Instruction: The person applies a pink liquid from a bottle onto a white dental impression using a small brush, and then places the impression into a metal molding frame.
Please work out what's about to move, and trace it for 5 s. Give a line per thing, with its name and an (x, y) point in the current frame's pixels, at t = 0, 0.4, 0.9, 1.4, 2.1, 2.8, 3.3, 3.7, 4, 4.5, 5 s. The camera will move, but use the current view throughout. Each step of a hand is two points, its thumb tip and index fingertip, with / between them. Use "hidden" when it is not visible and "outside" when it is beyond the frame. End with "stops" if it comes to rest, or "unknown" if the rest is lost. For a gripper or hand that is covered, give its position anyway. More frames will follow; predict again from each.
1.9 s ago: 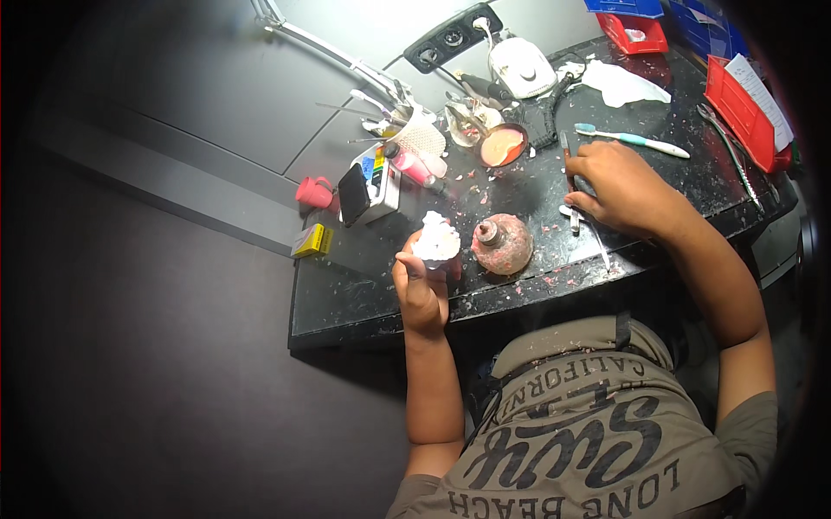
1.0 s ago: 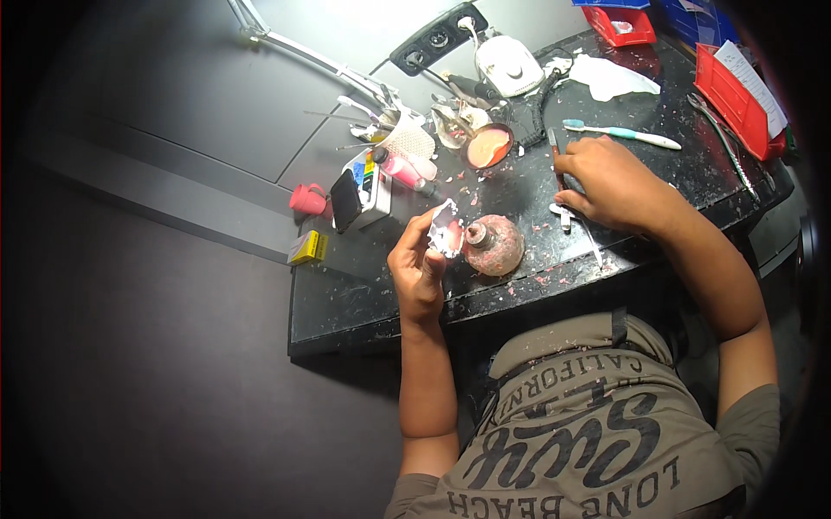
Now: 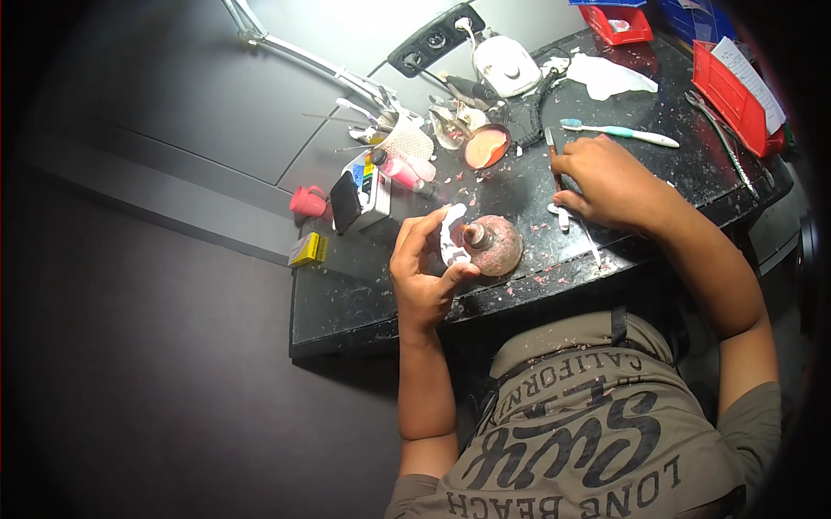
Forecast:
white dental cast with pink wax denture: (454, 236) (435, 250) (422, 254) (443, 225) (439, 235) (430, 302) (431, 320) (413, 247) (413, 240) stops
left hand: (482, 269)/(445, 204) (417, 272)/(436, 227) (366, 243)/(425, 236) (412, 220)/(446, 209) (420, 245)/(442, 219) (349, 302)/(446, 265) (347, 340)/(437, 275) (415, 264)/(397, 225) (422, 256)/(398, 217) (424, 253)/(397, 216) (441, 249)/(395, 218)

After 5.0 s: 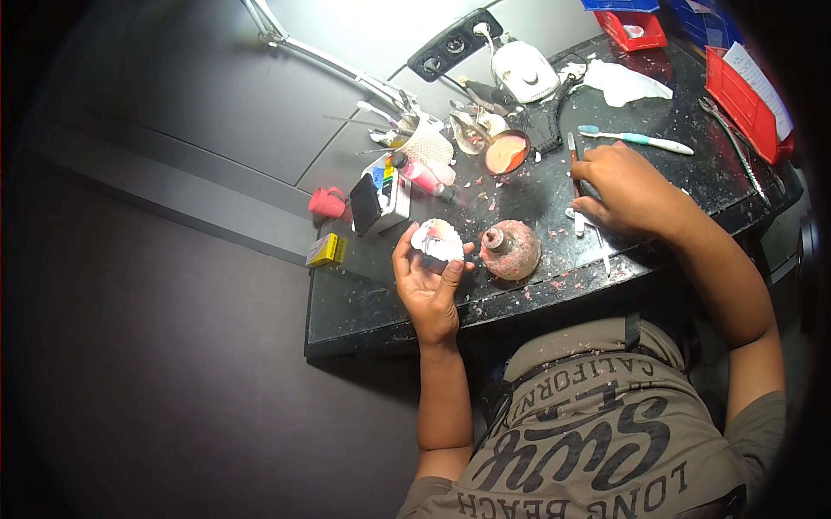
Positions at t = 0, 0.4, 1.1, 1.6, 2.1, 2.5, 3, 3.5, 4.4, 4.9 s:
white dental cast with pink wax denture: (438, 240) (439, 239) (444, 242) (446, 245) (464, 234) (452, 237) (439, 259) (438, 255) (475, 244) (467, 252)
left hand: (460, 252)/(416, 221) (452, 249)/(417, 221) (420, 256)/(415, 229) (429, 266)/(420, 222) (455, 266)/(451, 211) (442, 265)/(441, 214) (402, 276)/(425, 237) (409, 276)/(421, 240) (498, 270)/(456, 234) (492, 285)/(446, 248)

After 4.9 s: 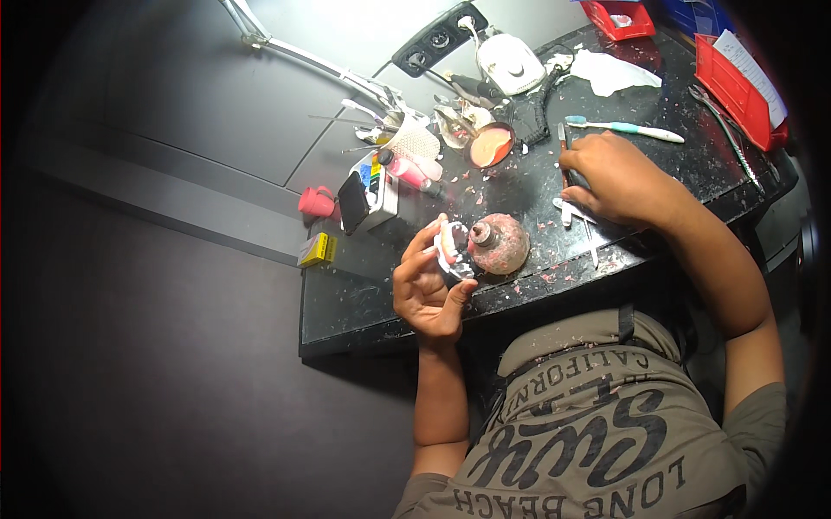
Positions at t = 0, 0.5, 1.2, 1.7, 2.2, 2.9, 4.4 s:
white dental cast with pink wax denture: (453, 248) (433, 263) (437, 314) (442, 323) (439, 332) (442, 335) (452, 337)
left hand: (480, 280)/(431, 244) (407, 288)/(402, 259) (383, 362)/(408, 287) (366, 356)/(409, 291) (359, 352)/(412, 294) (375, 373)/(411, 295) (491, 392)/(399, 309)

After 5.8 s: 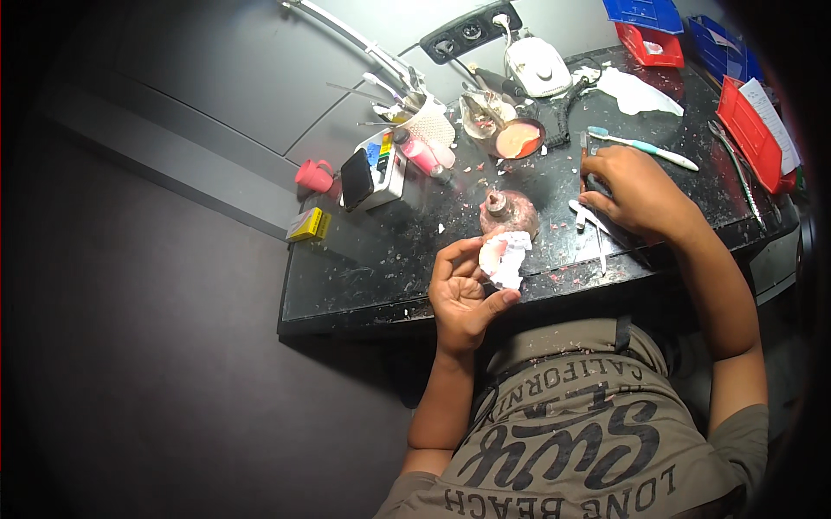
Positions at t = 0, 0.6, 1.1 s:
white dental cast with pink wax denture: (504, 259) (455, 264) (448, 302)
wax knife with brown handle: (583, 176) (583, 193) (584, 190)
left hand: (519, 290)/(476, 233) (413, 284)/(445, 234) (387, 291)/(443, 244)

